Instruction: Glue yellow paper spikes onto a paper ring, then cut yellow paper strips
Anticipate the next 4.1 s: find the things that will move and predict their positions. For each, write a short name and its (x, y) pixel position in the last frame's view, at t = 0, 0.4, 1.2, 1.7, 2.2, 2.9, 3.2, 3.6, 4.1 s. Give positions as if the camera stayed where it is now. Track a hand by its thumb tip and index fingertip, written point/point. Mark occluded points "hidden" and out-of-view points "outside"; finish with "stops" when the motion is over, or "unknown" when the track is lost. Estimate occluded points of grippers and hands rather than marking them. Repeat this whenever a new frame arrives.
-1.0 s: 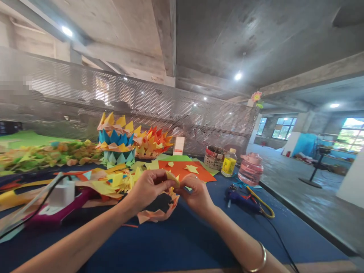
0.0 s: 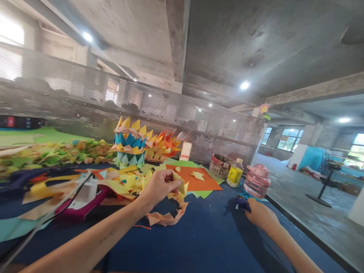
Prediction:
dark blue glue gun: (245, 204) (217, 180) (190, 201) (190, 200) (191, 201) (191, 201) (190, 202) (231, 202) hidden
yellow folded paper spike: (179, 182) (173, 173) (171, 175) (171, 176) (170, 176) (168, 174) (167, 173) (167, 172) (171, 176)
left hand: (183, 182)/(178, 184) (174, 166)/(172, 171) (171, 171)/(165, 177) (173, 172)/(166, 179) (172, 169)/(165, 176) (170, 167)/(165, 172) (169, 165)/(165, 170) (170, 165)/(166, 170) (173, 169)/(168, 175)
right hand: (246, 209)/(248, 207) (212, 181)/(211, 179) (190, 209)/(188, 202) (190, 207)/(189, 206) (190, 207)/(190, 209) (191, 207)/(191, 209) (190, 210)/(191, 211) (228, 209)/(231, 206) unknown

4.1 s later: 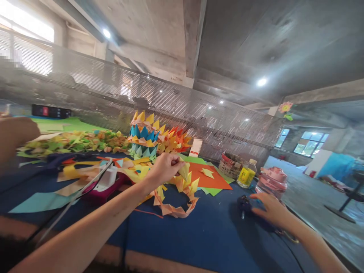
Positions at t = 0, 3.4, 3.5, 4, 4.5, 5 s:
peach paper ring with yellow spikes: (175, 196) (169, 189) (169, 187) (171, 187) (172, 190) (173, 190)
yellow folded paper spike: (184, 171) (170, 206) (170, 204) (169, 206) (169, 209) (169, 210)

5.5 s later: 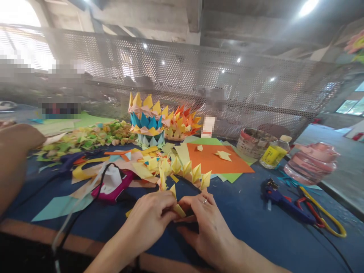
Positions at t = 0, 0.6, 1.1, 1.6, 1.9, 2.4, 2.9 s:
yellow folded paper spike: (179, 210) (179, 212) (179, 216) (176, 205) (171, 209) stops
yellow folded paper spike: (200, 148) (200, 148) (200, 148) (200, 148) (200, 148) (207, 152) (218, 158)
left hand: (172, 209)/(177, 220) (168, 215)/(176, 219) (166, 213)/(172, 223) (165, 210)/(169, 214) (169, 218)/(157, 223) (170, 229)/(176, 208) (212, 253)/(217, 241)
right hand: (183, 224)/(178, 209) (185, 217)/(178, 203) (183, 219)/(179, 210) (196, 196)/(193, 188) (211, 154)/(209, 152) (196, 150)/(199, 146) (226, 159)/(221, 166)

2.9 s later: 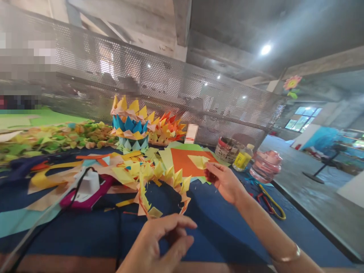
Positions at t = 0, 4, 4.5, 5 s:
dark blue glue gun: (250, 188) hidden hidden (261, 231)
yellow folded paper spike: (198, 162) (206, 207) stops
left hand: (191, 237)/(196, 229) (203, 203)/(203, 212) (202, 202)/(203, 211) (203, 205)/(204, 213)

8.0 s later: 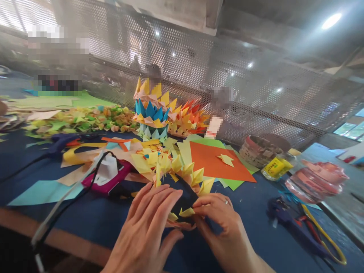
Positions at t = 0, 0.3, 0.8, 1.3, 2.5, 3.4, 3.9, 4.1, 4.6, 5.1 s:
yellow folded paper spike: (172, 217) (173, 213) (175, 213) hidden hidden (170, 211) (168, 211) (166, 211) (163, 209) (169, 205)
yellow folded paper spike: (188, 212) (187, 209) (187, 209) (188, 215) (188, 227) (186, 217) (184, 215) (182, 215) (175, 218) (179, 217)
left hand: (174, 215)/(181, 192) (176, 210)/(176, 184) (175, 208)/(180, 185) (173, 207)/(183, 186) (173, 215)/(183, 227) (167, 223)/(185, 191) (147, 212)/(156, 198) (147, 217)/(158, 206) (154, 219)/(156, 194) (165, 216)/(171, 193)
right hand: (197, 213)/(192, 216) (196, 211)/(194, 216) (195, 214)/(193, 218) (194, 217)/(192, 220) (191, 227)/(190, 226) (190, 222)/(189, 229) (188, 220)/(186, 229) (186, 222)/(183, 231) (181, 225)/(176, 231) (188, 219)/(183, 224)

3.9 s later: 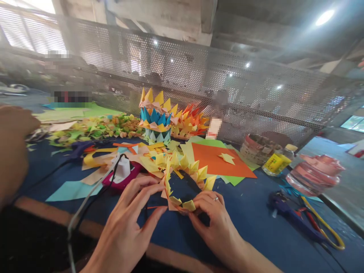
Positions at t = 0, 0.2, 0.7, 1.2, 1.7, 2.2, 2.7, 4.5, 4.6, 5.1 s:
peach paper ring with yellow spikes: (187, 187) (187, 186) (187, 187) (192, 184) (200, 183) (200, 185) (205, 173) (225, 170) (216, 179) (204, 190)
yellow folded paper spike: (175, 202) (173, 202) (170, 201) (176, 197) (184, 194) (183, 193) hidden hidden hidden hidden
yellow folded paper spike: (189, 206) (187, 206) (181, 208) (185, 207) (193, 202) (193, 201) hidden hidden hidden hidden
left hand: (159, 200)/(165, 189) (159, 205)/(167, 195) (164, 209)/(164, 188) (173, 206)/(177, 186) (174, 207)/(178, 184) (175, 208)/(178, 187) (175, 198)/(176, 179) (154, 152)/(155, 145) (152, 157)/(157, 156) (152, 164)/(159, 155)
right hand: (192, 209)/(192, 217) (191, 211)/(189, 218) (186, 214)/(183, 218) (193, 208)/(189, 213) (200, 208)/(197, 212) (198, 217)/(199, 208) (203, 188)/(206, 198) (232, 188)/(232, 194) (215, 202)/(215, 205) (202, 212)/(205, 205)

